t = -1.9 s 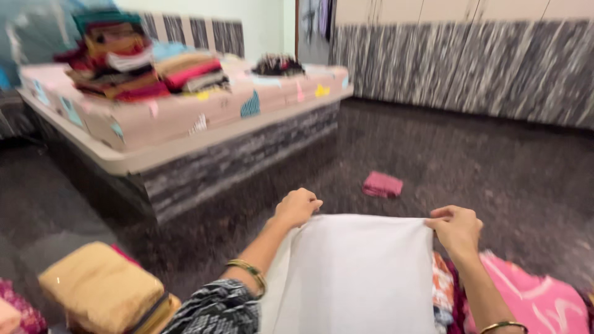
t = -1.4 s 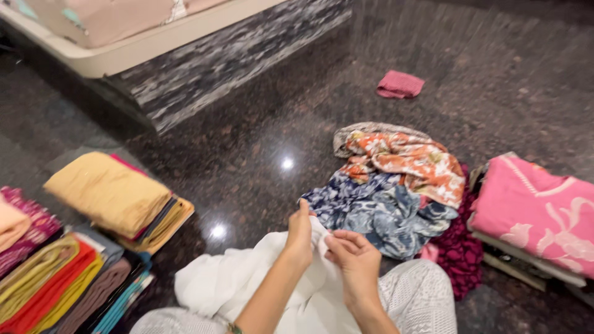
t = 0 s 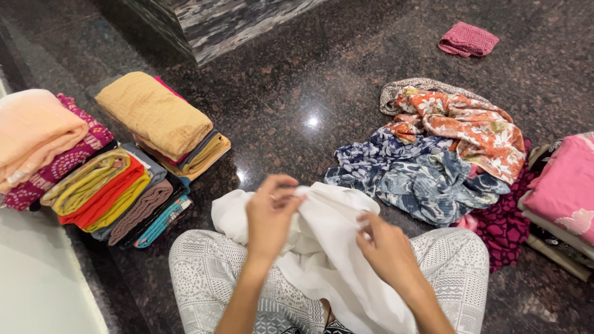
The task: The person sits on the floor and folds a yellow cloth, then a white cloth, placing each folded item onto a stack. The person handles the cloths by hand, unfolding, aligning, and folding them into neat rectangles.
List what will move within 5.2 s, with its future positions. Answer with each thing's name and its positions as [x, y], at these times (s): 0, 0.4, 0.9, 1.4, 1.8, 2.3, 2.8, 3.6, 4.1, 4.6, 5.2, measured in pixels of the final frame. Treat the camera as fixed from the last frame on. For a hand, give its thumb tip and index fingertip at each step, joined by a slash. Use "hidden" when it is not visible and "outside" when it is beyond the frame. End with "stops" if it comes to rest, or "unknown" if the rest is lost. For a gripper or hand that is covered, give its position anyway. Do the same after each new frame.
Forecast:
white cloth: [327, 246] [290, 240] [270, 253] [261, 206] [288, 232] [292, 195] outside outside [341, 81] [351, 244] [376, 267]
left hand: [304, 196]/[297, 181] [244, 207]/[241, 184] [187, 233]/[178, 214] [129, 161]/[108, 148] [193, 160]/[184, 148] [174, 117]/[167, 103] outside outside outside [186, 173]/[187, 161] [246, 180]/[245, 172]
right hand: [358, 235]/[359, 217] [293, 277]/[273, 264] [314, 230]/[299, 224] [372, 174]/[374, 175] [400, 250]/[414, 238] [457, 181]/[458, 175] outside outside outside [564, 209]/[566, 205] [540, 222]/[545, 218]

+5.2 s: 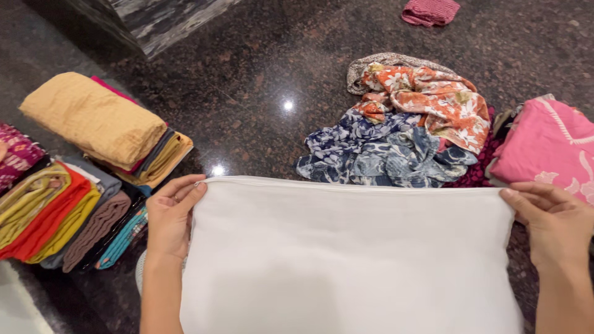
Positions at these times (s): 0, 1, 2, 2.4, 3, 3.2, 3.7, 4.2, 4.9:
white cloth: [351, 260] [340, 270] [371, 293] [367, 295] [355, 302] [355, 303] [350, 305] [371, 302] outside
left hand: [203, 185]/[202, 176] [235, 201]/[236, 195] [286, 213]/[283, 202] [348, 243]/[346, 234] [381, 261]/[376, 248] [379, 258]/[373, 245] [386, 265]/[374, 245] [354, 262]/[352, 245] unknown
right hand: [509, 193]/[514, 188] [453, 201]/[463, 197] [510, 254]/[523, 249] [411, 257]/[423, 247] [392, 262]/[408, 247] [394, 261]/[411, 248] [400, 266]/[400, 248] [414, 236]/[388, 235] unknown

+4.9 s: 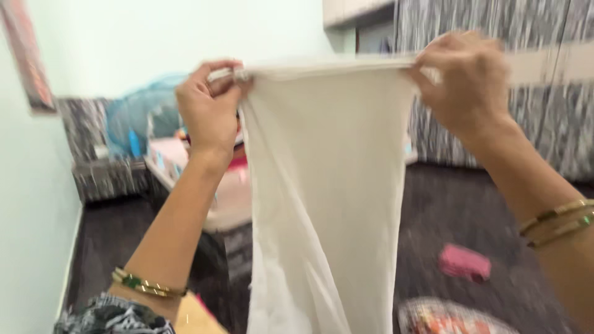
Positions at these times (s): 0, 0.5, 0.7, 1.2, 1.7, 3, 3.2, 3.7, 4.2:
white cloth: [325, 199] [322, 173] [322, 177] [343, 191] [355, 180] [376, 180] [367, 210] outside outside
left hand: [248, 92]/[240, 79] [256, 80]/[253, 68] [273, 83]/[256, 70] [335, 77]/[313, 45] [300, 116]/[331, 123] [316, 181]/[317, 171] [305, 224]/[318, 222] [313, 231]/[322, 242] [309, 240]/[314, 245]
right hand: [409, 73]/[420, 72] [388, 79]/[416, 83] [400, 102]/[422, 111] [337, 83]/[333, 100] [348, 61]/[359, 68] [394, 53]/[400, 56] [438, 122]/[440, 118] [409, 245]/[383, 244] [412, 257]/[404, 260]

